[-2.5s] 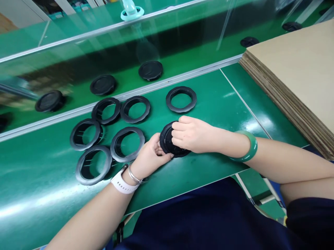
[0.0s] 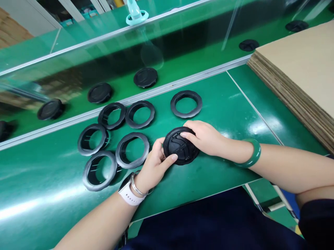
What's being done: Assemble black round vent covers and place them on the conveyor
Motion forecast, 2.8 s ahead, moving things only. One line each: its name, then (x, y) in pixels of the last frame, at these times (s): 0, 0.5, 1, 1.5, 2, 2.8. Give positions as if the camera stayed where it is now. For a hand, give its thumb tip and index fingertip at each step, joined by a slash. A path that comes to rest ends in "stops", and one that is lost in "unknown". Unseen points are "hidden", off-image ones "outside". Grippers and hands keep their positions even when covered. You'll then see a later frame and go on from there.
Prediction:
black round vent cover: (181, 146) (181, 147) (181, 147) (180, 152) (181, 151) (183, 62)
right hand: (182, 132)/(184, 133) (177, 137)/(186, 136) (178, 136)/(186, 135) (181, 157)/(177, 141) (180, 156)/(179, 141) (181, 71)/(182, 64)

